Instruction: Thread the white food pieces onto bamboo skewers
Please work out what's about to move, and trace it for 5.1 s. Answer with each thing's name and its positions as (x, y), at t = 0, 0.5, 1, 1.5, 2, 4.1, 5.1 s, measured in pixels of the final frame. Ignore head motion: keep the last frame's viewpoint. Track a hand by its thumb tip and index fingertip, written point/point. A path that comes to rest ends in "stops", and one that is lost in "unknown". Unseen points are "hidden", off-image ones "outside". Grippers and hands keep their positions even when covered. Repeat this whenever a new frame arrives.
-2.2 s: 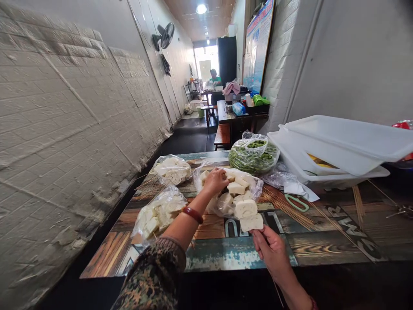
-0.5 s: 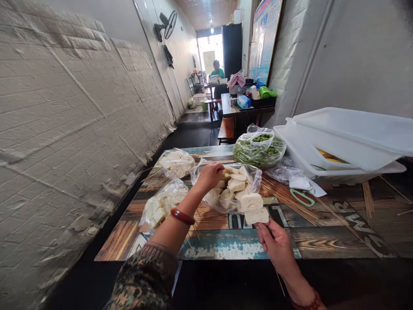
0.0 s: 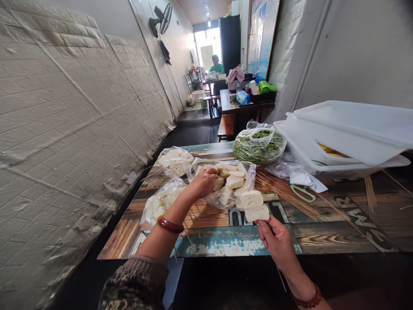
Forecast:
bamboo skewer loaded with white slices: (255, 208) (255, 208) (266, 205) (269, 206) (260, 205) (262, 181) (271, 188)
left hand: (213, 185)/(221, 182) (227, 199)/(225, 191) (230, 204)/(230, 195) (245, 219)/(249, 219) (244, 205)/(237, 203) (232, 207)/(231, 208) (198, 191)/(196, 189)
right hand: (258, 220)/(254, 225) (259, 221)/(254, 225) (267, 218)/(262, 221) (270, 219)/(266, 223) (262, 220)/(258, 223) (264, 193)/(257, 188) (274, 201)/(267, 197)

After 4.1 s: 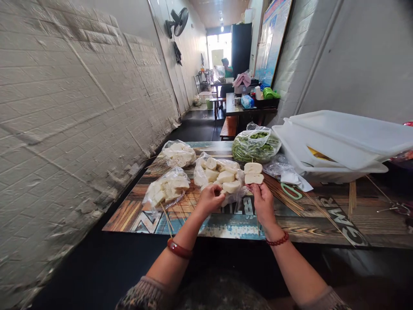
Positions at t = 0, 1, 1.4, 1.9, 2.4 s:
bamboo skewer loaded with white slices: (254, 175) (260, 181) (234, 203) (208, 227) (202, 226)
white bun slice: hidden (202, 177) (200, 191) (183, 197) (180, 200)
left hand: (225, 195)/(224, 196) (195, 175)/(194, 175) (204, 194)/(202, 179) (182, 195)/(187, 190) (179, 197)/(185, 195)
right hand: (253, 185)/(249, 181) (261, 191)/(256, 189) (236, 219)/(232, 221) (213, 241)/(209, 250) (208, 239)/(205, 247)

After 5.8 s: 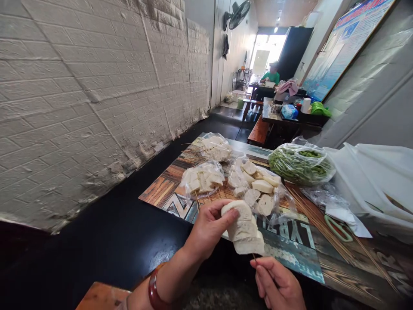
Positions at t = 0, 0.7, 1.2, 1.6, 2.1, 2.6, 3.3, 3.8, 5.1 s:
bamboo skewer loaded with white slices: (247, 238) (248, 224) (235, 211) (254, 203) (214, 200) (203, 198) (204, 192) (201, 177) (205, 174)
white bun slice: (237, 211) (241, 197) (229, 189) (250, 180) (206, 182) (196, 182) (197, 178) (200, 165) hidden
clear plastic bag of finished skewers: (203, 178) (203, 178) (203, 178) (203, 178) (202, 179) (195, 181) (192, 179) (199, 178) (202, 179)
left hand: (240, 211)/(243, 209) (225, 193)/(235, 189) (232, 205)/(235, 194) (185, 183)/(186, 180) (186, 178)/(189, 175) (182, 167)/(185, 170) (194, 157)/(193, 164) (201, 157)/(197, 164) (265, 200)/(264, 199)

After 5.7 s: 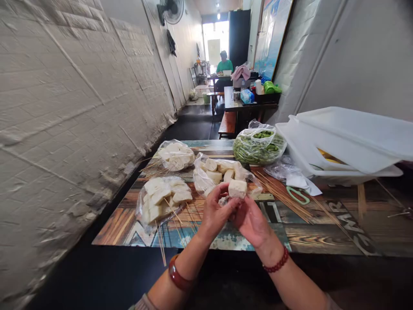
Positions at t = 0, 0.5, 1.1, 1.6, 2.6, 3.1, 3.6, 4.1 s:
white bun slice: (237, 188) (231, 196) (208, 205) (213, 209) (226, 175) hidden hidden hidden
clear plastic bag of loose white slices: (221, 177) (221, 177) (221, 177) (221, 180) (222, 179) (222, 180) (227, 180) (230, 180)
left hand: (239, 198)/(234, 186) (238, 210)/(229, 187) (211, 209)/(210, 198) (215, 214)/(212, 201) (223, 181)/(222, 170) (227, 175)/(227, 176) (235, 175)/(235, 171) (233, 167)/(234, 171)

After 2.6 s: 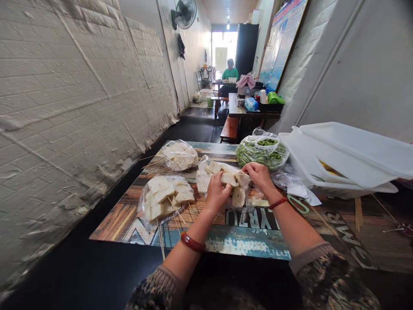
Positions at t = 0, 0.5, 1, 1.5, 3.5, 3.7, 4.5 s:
white bun slice: (229, 179) hidden hidden hidden (219, 199) (204, 200) (191, 209)
oval white bun slice: hidden hidden hidden hidden (215, 237) (215, 237) (233, 189)
thin bamboo skewer: hidden hidden hidden hidden (248, 237) (248, 251) hidden
clear plastic bag of loose white slices: (225, 183) (225, 184) (230, 184) (233, 184) (228, 190) stops
left hand: (227, 185)/(225, 173) (231, 179)/(231, 180) (239, 179)/(239, 176) (237, 171)/(238, 176) (219, 201)/(218, 186) (206, 203)/(201, 192) (194, 211)/(192, 197)
right hand: (245, 167)/(241, 173) (250, 170)/(251, 173) (262, 165)/(263, 168) (279, 179)/(276, 175) (247, 235)/(240, 223) (241, 236)/(236, 228) (238, 194)/(244, 182)

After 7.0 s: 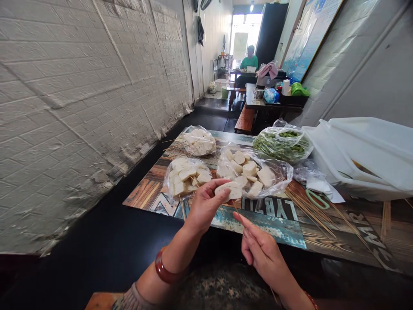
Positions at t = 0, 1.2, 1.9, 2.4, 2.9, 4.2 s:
white bun slice: (229, 190) (243, 211) (252, 218) (282, 193) stops
thin bamboo skewer: (247, 234) (256, 237) (258, 239) (285, 228) (290, 227) (289, 227)
left hand: (233, 189)/(232, 183) (250, 214)/(253, 206) (262, 220)/(263, 218) (248, 163)/(245, 161) (249, 167)/(244, 165) unknown
right hand: (244, 230)/(232, 212) (255, 236)/(241, 233) (253, 231)/(255, 256) (284, 203)/(276, 207) stops

